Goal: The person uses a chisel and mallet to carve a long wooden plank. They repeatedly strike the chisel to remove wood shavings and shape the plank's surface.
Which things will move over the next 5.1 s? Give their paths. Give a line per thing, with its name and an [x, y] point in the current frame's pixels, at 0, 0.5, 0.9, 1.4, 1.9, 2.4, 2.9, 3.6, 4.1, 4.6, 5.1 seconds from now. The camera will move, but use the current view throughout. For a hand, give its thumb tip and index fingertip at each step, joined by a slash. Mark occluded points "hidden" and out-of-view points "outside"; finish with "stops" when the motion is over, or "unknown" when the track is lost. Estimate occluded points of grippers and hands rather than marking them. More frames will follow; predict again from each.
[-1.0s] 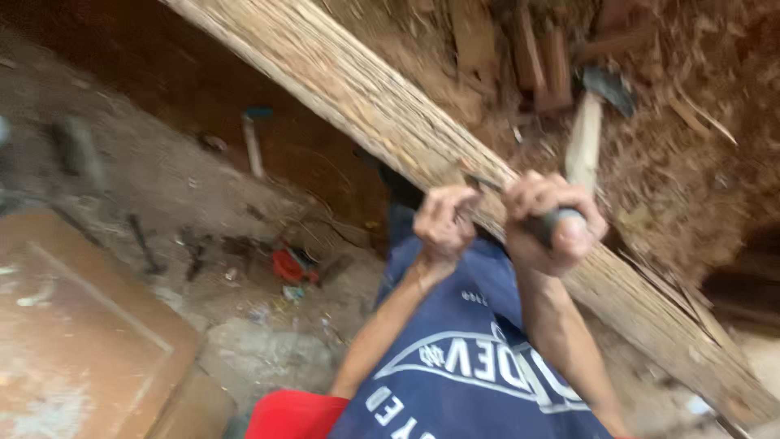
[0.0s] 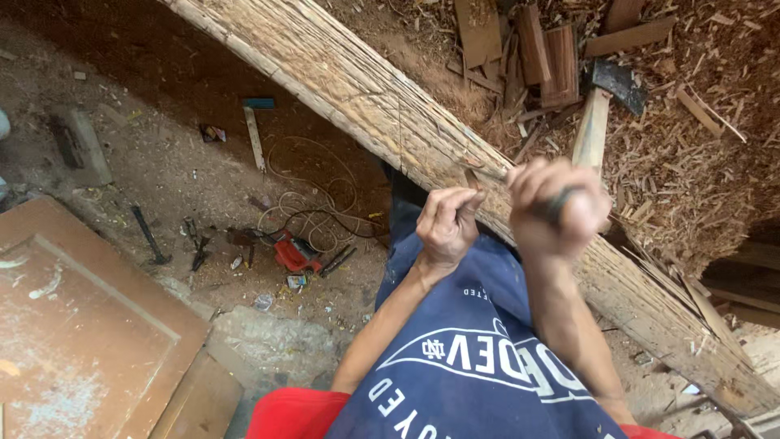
chisel with dark handle: [526, 193] [534, 172] [520, 186] [512, 170] [521, 207] [519, 202] [525, 197] [547, 223] [525, 204] [510, 185] [517, 179]
short orange pencil: [472, 185] [473, 184] [477, 188] [476, 179] [471, 187] [474, 188] [478, 189] [478, 196] [480, 199] [482, 191] [474, 186]
right hand: [581, 203]/[551, 197] [594, 171]/[560, 170] [556, 197]/[535, 185] [549, 175]/[527, 166] [557, 248]/[529, 230] [537, 247]/[511, 231] [542, 232]/[519, 218] [592, 274]/[558, 255] [564, 240]/[536, 224] [543, 217]/[518, 208] [549, 191]/[525, 184]

